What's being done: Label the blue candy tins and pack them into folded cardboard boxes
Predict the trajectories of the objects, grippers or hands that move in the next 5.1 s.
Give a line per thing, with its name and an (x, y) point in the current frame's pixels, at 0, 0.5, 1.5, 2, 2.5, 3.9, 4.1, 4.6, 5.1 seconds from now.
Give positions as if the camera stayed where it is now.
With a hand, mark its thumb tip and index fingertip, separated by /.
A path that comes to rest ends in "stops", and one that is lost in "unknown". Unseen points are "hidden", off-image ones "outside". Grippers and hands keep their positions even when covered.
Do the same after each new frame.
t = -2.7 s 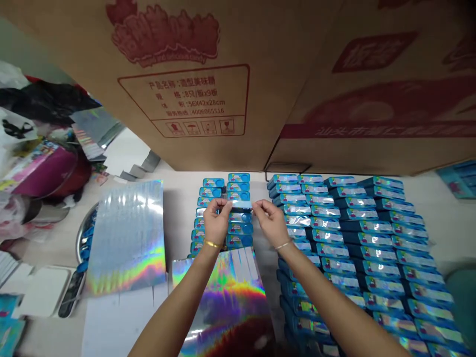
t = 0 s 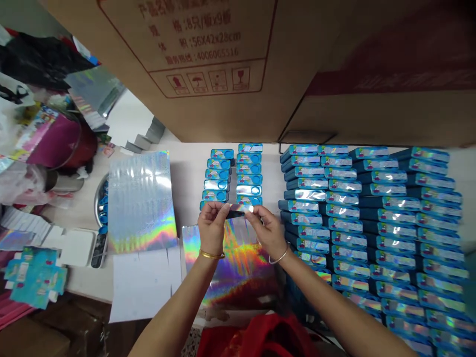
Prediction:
holographic label strip: (238, 207) (252, 155) stops
holographic label strip: hidden hidden hidden hidden (234, 225) (251, 167) stops
left hand: (229, 205)/(224, 209) (242, 155)/(242, 159) (231, 193)/(233, 194) (229, 228)/(233, 225) (223, 226)/(217, 230) (232, 181)/(232, 177) (221, 223)/(225, 218) (223, 235)/(228, 231) (222, 241)/(220, 245)
right hand: (251, 212)/(250, 218) (266, 156)/(266, 165) (246, 208)/(241, 206) (240, 222)/(237, 224) (251, 224)/(242, 223) (255, 193)/(249, 182) (234, 226)/(230, 223) (233, 227)/(232, 228) (237, 227)/(231, 221)

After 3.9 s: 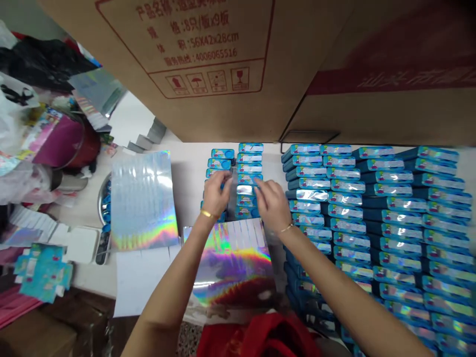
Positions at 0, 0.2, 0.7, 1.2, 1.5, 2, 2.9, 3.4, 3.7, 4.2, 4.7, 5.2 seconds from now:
holographic label strip: hidden hidden hidden (220, 234) (229, 221) (253, 185) (251, 178) (250, 178) (249, 177) stops
left hand: (232, 181)/(231, 177) (220, 223)/(225, 218) (223, 234)/(228, 231) (220, 241)/(219, 245) (223, 222)/(217, 224) (250, 183)/(243, 185) (247, 176)/(242, 174) (247, 177)/(231, 165) (247, 176)/(231, 164) (247, 174)/(230, 160) stops
right hand: (255, 193)/(249, 182) (233, 226)/(229, 222) (232, 226)/(232, 227) (236, 227)/(230, 220) (246, 226)/(238, 226) (277, 178)/(260, 187) (262, 177)/(261, 180) (266, 177)/(263, 176) (262, 173)/(261, 180) (264, 168)/(264, 174) unknown

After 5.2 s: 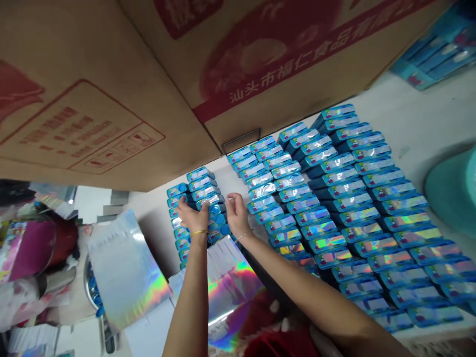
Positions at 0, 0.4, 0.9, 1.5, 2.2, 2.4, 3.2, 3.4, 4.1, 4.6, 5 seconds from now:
holographic sticker sheet: (222, 295) (229, 308) (244, 314) (242, 316) (239, 310) stops
holographic label strip: hidden hidden hidden (200, 326) (213, 223) (214, 216) (213, 215) (216, 212) (203, 216) (190, 274) (210, 309)
left hand: (206, 203)/(185, 197) (194, 278)/(189, 272) (202, 289)/(205, 277) (195, 329)/(193, 331) (204, 226)/(205, 228) (205, 220)/(206, 221) (206, 217)/(191, 213) (206, 211)/(210, 199) (208, 214)/(202, 201) (188, 277)/(192, 268) (194, 320)/(201, 318)
right hand: (227, 200)/(227, 199) (212, 272)/(209, 268) (208, 277)/(213, 277) (206, 286)/(207, 273) (222, 219)/(227, 226) (222, 211)/(226, 218) (227, 204)/(224, 197) (219, 196)/(218, 198) (199, 206)/(202, 212) (187, 278)/(200, 273) (220, 313)/(226, 302)

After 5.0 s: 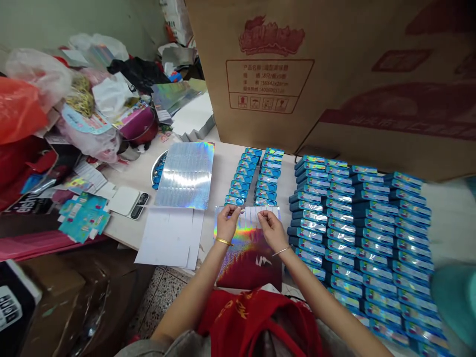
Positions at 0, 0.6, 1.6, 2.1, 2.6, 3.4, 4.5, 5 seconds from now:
holographic label strip: (251, 211) (259, 219) (256, 218) (256, 217) (257, 216) hidden (255, 220) (255, 220)
holographic label strip: hidden hidden hidden hidden hidden hidden (248, 204) (270, 184)
left hand: (241, 208)/(240, 213) (255, 222)/(257, 220) (251, 226)/(257, 220) (254, 220)/(253, 217) (252, 216)/(249, 210) (228, 210)/(227, 212) (242, 200)/(235, 203) (263, 180)/(262, 182)
right hand: (259, 215)/(258, 218) (264, 221)/(259, 216) (260, 219)/(259, 213) (260, 216)/(260, 210) (259, 216)/(260, 210) (243, 210)/(242, 208) (267, 200)/(254, 204) (280, 183)/(279, 190)

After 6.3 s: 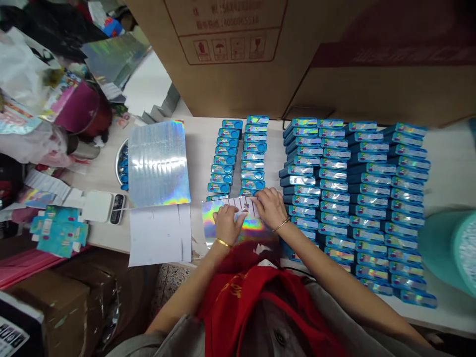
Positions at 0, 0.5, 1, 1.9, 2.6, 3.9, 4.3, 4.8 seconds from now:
holographic label strip: (245, 207) (219, 219) (163, 234) (161, 234) (160, 227) stops
holographic label strip: hidden hidden hidden hidden hidden hidden (223, 227) (252, 192)
left hand: (244, 213)/(239, 214) (214, 224)/(213, 226) (163, 236)/(159, 239) (163, 240)/(159, 235) (230, 209)/(229, 209) (231, 214)/(237, 210) (227, 228)/(225, 229) (243, 185)/(239, 188)
right hand: (252, 199)/(254, 201) (255, 203)/(257, 204) (255, 210)/(260, 202) (253, 214)/(258, 204) (256, 207)/(256, 203) (240, 205)/(242, 211) (241, 204)/(239, 203) (262, 189)/(261, 197)

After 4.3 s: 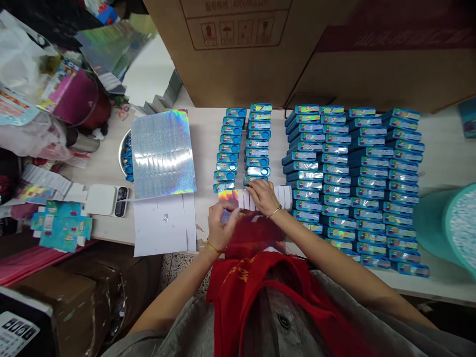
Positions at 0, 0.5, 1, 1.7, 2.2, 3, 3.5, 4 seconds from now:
holographic label strip: (233, 208) (259, 175) (260, 159) (259, 153) stops
holographic label strip: hidden hidden hidden hidden hidden hidden (234, 205) (251, 184)
left hand: (238, 209)/(235, 211) (250, 168)/(247, 172) (254, 159)/(253, 160) (248, 157)/(246, 150) (232, 200)/(233, 199) (231, 205)/(232, 195) (234, 218)/(234, 218) (243, 182)/(237, 185)
right hand: (248, 188)/(245, 189) (270, 171)/(268, 180) (272, 160)/(270, 166) (271, 164)/(268, 166) (242, 198)/(244, 203) (241, 194)/(244, 200) (242, 191)/(244, 196) (261, 183)/(259, 192)

